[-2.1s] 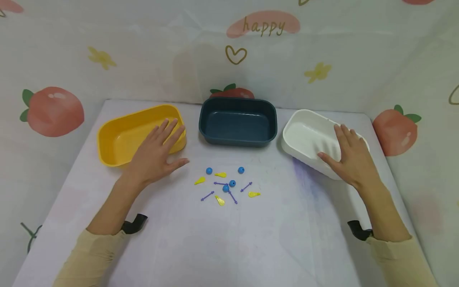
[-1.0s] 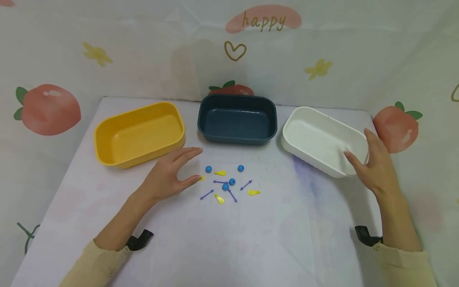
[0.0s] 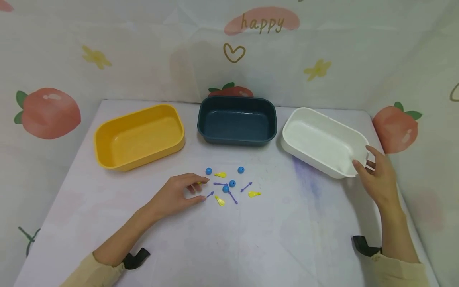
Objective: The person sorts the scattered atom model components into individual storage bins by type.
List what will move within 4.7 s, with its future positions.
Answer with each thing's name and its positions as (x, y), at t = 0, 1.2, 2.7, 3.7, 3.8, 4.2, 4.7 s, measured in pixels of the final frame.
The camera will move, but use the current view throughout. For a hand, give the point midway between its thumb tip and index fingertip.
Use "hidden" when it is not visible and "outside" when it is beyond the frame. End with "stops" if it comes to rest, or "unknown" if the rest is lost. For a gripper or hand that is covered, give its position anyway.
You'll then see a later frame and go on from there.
purple double-ended stick: (209, 195) (208, 196) (214, 177) (238, 150) (240, 149) (252, 140) (267, 128)
left hand: (204, 192) (204, 201) (208, 180) (232, 150) (235, 147) (248, 138) (262, 129)

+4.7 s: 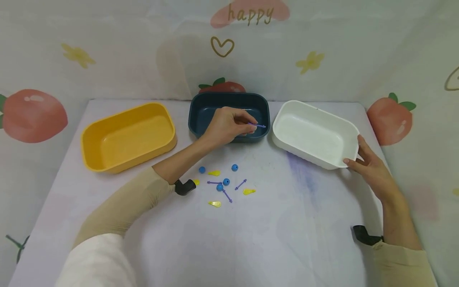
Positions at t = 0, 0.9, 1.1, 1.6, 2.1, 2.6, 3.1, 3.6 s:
purple double-ended stick: (258, 125) (284, 116) (289, 114) (308, 115) (312, 119) (312, 127) (308, 135) (307, 139)
left hand: (254, 126) (282, 116) (289, 114) (306, 116) (310, 119) (309, 128) (305, 133) (306, 134)

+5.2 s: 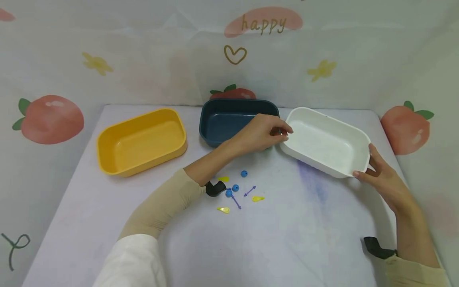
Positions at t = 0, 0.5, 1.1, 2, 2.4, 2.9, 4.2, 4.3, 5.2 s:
purple double-ended stick: (225, 189) (225, 189) (225, 189) (225, 189) (225, 189) (224, 189) (225, 186) (225, 184) (235, 169)
left hand: (288, 136) (268, 145) (246, 154) (222, 177) (219, 186) (218, 190) (219, 189) (219, 187) (229, 172)

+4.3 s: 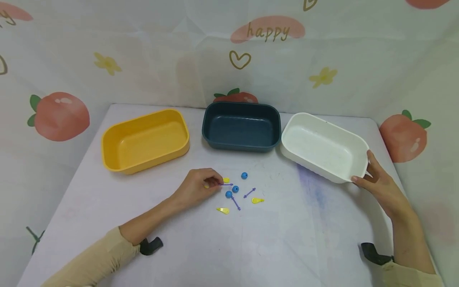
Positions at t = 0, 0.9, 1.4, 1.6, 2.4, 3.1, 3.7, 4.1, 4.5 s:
purple double-ended stick: (226, 184) (236, 169) (246, 155) (251, 152) (275, 134) (289, 125) (307, 126) (318, 127) (320, 130)
left hand: (220, 187) (231, 172) (242, 156) (246, 153) (272, 133) (287, 124) (306, 126) (317, 127) (320, 130)

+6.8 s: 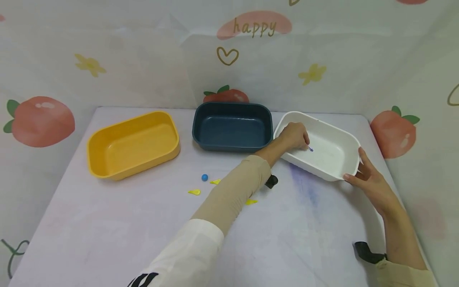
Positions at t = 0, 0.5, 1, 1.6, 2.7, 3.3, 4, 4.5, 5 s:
left hand: (307, 145) (316, 132) (316, 134) (282, 154) (233, 198) (221, 208) (223, 205) (226, 210) (227, 214)

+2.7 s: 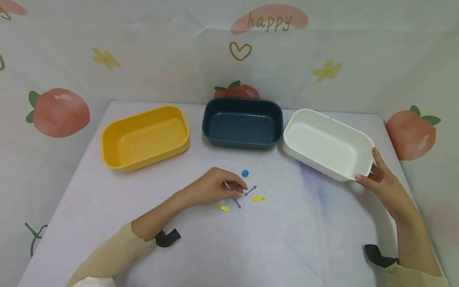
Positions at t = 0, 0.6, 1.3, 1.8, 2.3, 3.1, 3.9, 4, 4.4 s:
purple double-ended stick: (237, 203) (237, 203) (237, 202) (234, 205) (237, 206) (247, 187) (262, 155) (264, 153) (270, 142)
left hand: (242, 195) (229, 204) (231, 201) (234, 206) (235, 210) (243, 190) (260, 157) (261, 154) (271, 144)

